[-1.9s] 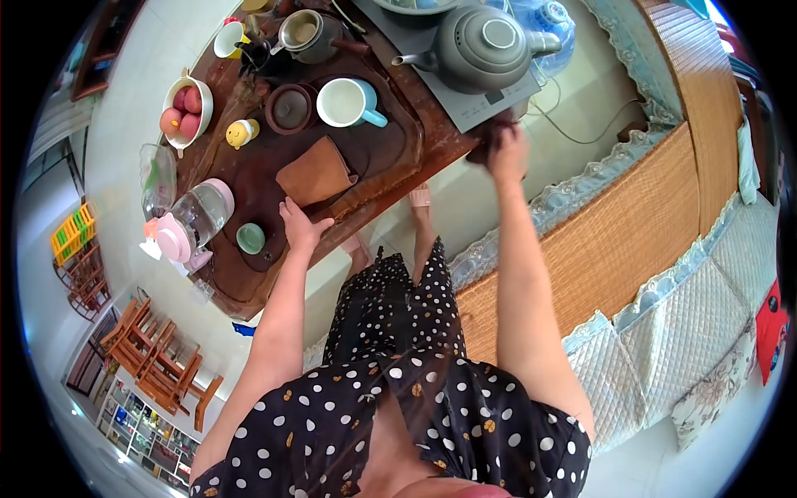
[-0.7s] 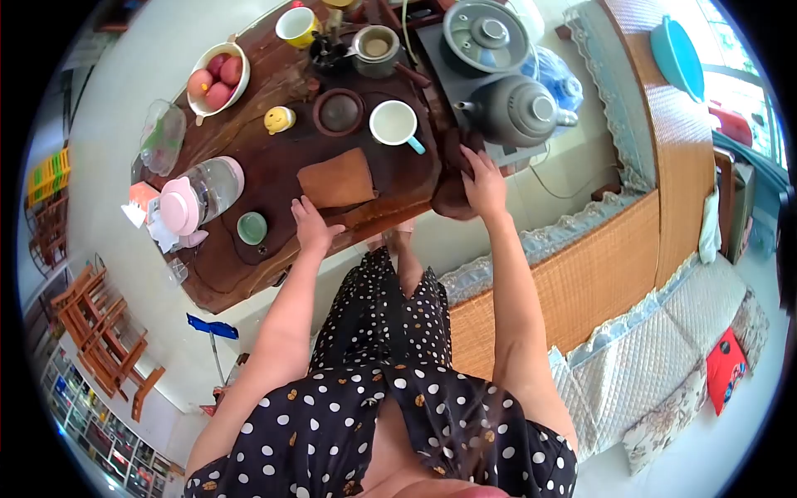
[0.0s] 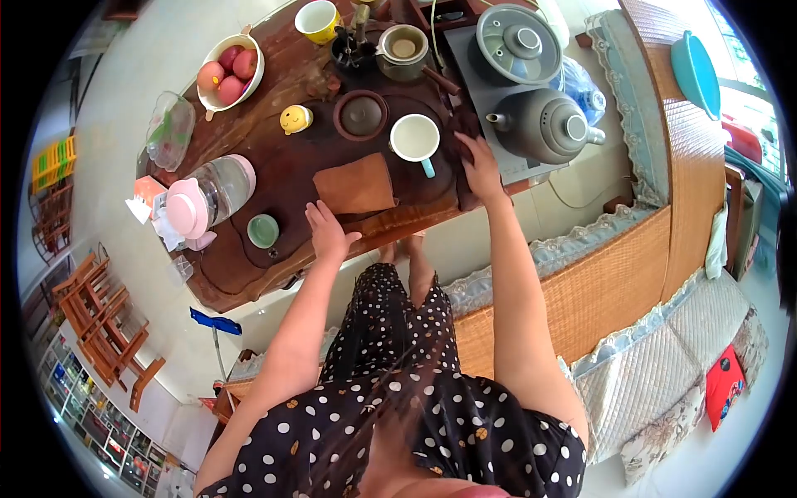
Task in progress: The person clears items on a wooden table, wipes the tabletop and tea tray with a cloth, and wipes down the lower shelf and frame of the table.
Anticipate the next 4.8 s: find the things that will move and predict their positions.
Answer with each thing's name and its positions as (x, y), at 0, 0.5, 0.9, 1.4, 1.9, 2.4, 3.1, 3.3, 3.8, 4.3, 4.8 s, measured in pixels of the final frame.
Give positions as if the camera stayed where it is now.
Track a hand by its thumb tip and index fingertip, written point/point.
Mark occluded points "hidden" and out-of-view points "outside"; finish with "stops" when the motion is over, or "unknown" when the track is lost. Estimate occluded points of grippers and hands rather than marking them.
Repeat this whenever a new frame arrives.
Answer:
dark brown cloth: (464, 164) (464, 195) (532, 211) (436, 235) (509, 228) (449, 229) (414, 248) (364, 251) (334, 286) (347, 269) (319, 286)
left hand: (355, 235)/(319, 201) (353, 235)/(321, 200) (355, 234)/(321, 200) (355, 234)/(320, 201) (346, 230)/(305, 206) (383, 312)/(352, 303) (345, 280)/(326, 275) (341, 288)/(322, 283) (347, 312)/(328, 310) (343, 347)/(328, 347) (346, 335)/(337, 333)
right hand: (465, 159)/(459, 134) (471, 186)/(476, 164) (545, 187)/(555, 177) (433, 240)/(444, 218) (536, 211)/(545, 200) (452, 229)/(453, 208) (422, 244)/(432, 226) (371, 274)/(361, 255) (335, 278)/(324, 268) (338, 271)/(330, 255) (322, 287)/(311, 283)

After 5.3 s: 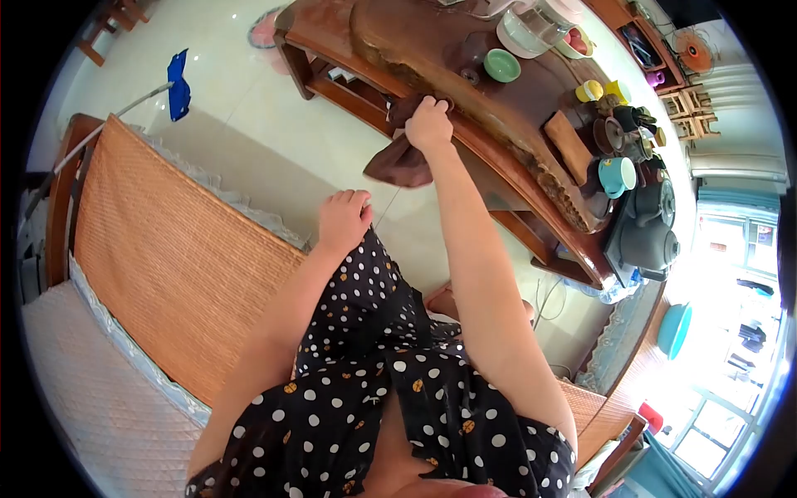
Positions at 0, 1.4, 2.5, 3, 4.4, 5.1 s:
dark brown cloth: (402, 147) (538, 313) (539, 282) (513, 269) (488, 187) (407, 138)
left hand: (367, 206)/(366, 199) (397, 217)/(395, 213) (394, 206)/(391, 205) (390, 206)/(389, 205) (293, 210)/(280, 200) (215, 232)/(200, 225)
right hand: (414, 117)/(430, 100) (560, 300)/(564, 296) (539, 253)/(546, 250) (533, 257)/(538, 254) (509, 181)/(506, 177) (422, 149)/(411, 136)

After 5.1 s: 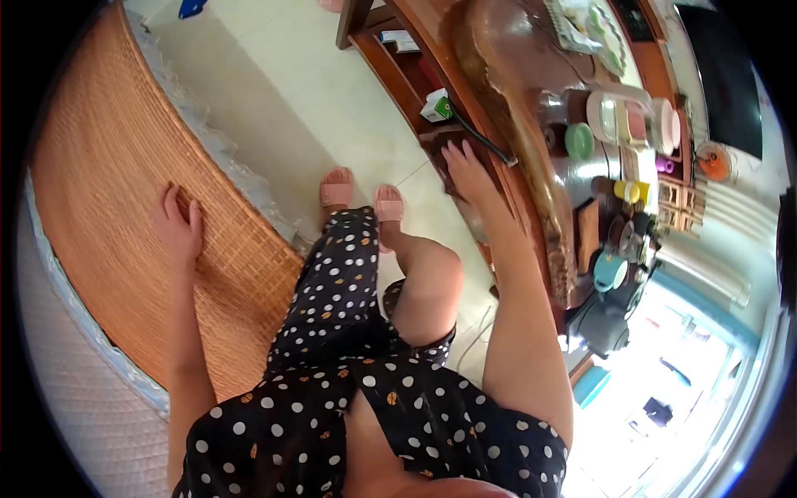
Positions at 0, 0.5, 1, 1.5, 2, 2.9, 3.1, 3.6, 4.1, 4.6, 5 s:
dark brown cloth: (445, 154) (457, 210) (395, 152) (349, 54) (382, 41) (377, 67) (356, 1) outside (326, 27) (330, 54) (395, 134)
left hand: (191, 201)/(173, 187) (189, 198)/(174, 183) (195, 112)/(182, 105) (197, 118)/(188, 110) stops
right hand: (455, 174)/(450, 154) (466, 209)/(463, 198) (405, 145)/(403, 136) (360, 59)/(352, 49) (397, 33)/(402, 21) (387, 63)/(392, 51) outside (340, 12)/outside (332, 21)/(334, 13) (340, 55)/(340, 49) (398, 134)/(398, 128)

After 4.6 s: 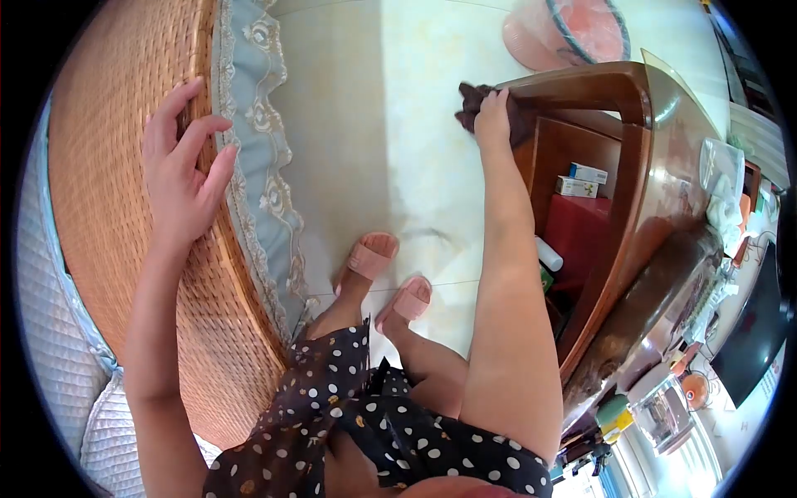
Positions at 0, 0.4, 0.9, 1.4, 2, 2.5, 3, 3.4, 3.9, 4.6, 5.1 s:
dark brown cloth: (474, 107) (472, 249) (492, 148) (476, 273) (468, 104) (466, 88) (492, 64) (459, 99) (522, 128) (512, 206) (506, 189)
right hand: (484, 119)/(489, 110) (475, 253)/(478, 243) (495, 176)/(497, 164) (472, 296)/(475, 290) (494, 107)/(499, 113) (491, 80)/(487, 85) (491, 72)/(504, 66) (458, 113)/(459, 109) (522, 126)/(547, 113) (498, 220)/(513, 216) (535, 168)/(549, 152)

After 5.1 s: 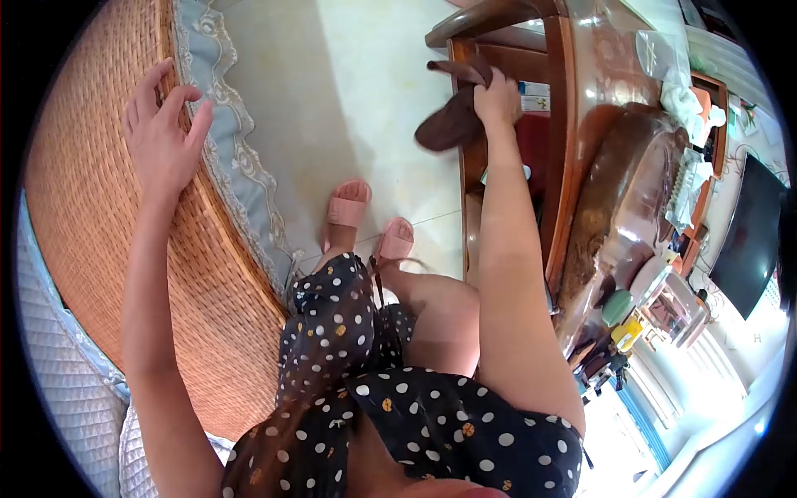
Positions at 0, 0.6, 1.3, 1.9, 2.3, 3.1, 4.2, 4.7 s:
dark brown cloth: (457, 110) (461, 111) (445, 317) (474, 390) (431, 393) hidden (501, 437) (564, 385)
left hand: (200, 102)/(191, 94) (201, 102)/(192, 93) (208, 107)/(196, 91) (223, 339)/(210, 332) (458, 436)/(473, 435) (535, 377)/(555, 377) (533, 376)/(563, 381) (532, 368)/(565, 372)
right hand: (479, 84)/(491, 69) (447, 122)/(466, 111) (448, 326)/(467, 313) (484, 399)/(491, 393) (457, 402)/(454, 396) unknown

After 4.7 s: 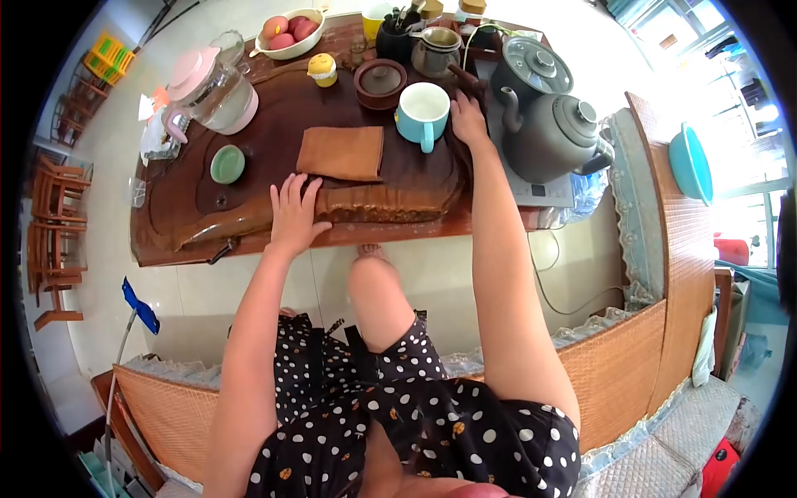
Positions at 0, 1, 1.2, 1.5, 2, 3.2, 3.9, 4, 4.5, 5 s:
dark brown cloth: (464, 106) (475, 209) (497, 214) (550, 237) (529, 237) (498, 278) (397, 194) (381, 197) (390, 206) (289, 258)
left hand: (325, 223)/(317, 180) (319, 230)/(316, 183) (304, 263)/(294, 228) (238, 326)/(210, 309) (226, 386)/(205, 381) (245, 385)/(231, 384) (248, 383)/(235, 383) (248, 380)/(235, 380) (251, 408)/(238, 414) (252, 406)/(238, 414)
right hand: (452, 99)/(458, 86) (467, 214)/(479, 210) (508, 228)/(518, 222) (557, 224)/(563, 220) (567, 216)/(555, 213) (523, 248)/(519, 236) (372, 207)/(390, 199) (363, 209)/(378, 197) (382, 226)/(385, 205) (258, 241)/(246, 224)

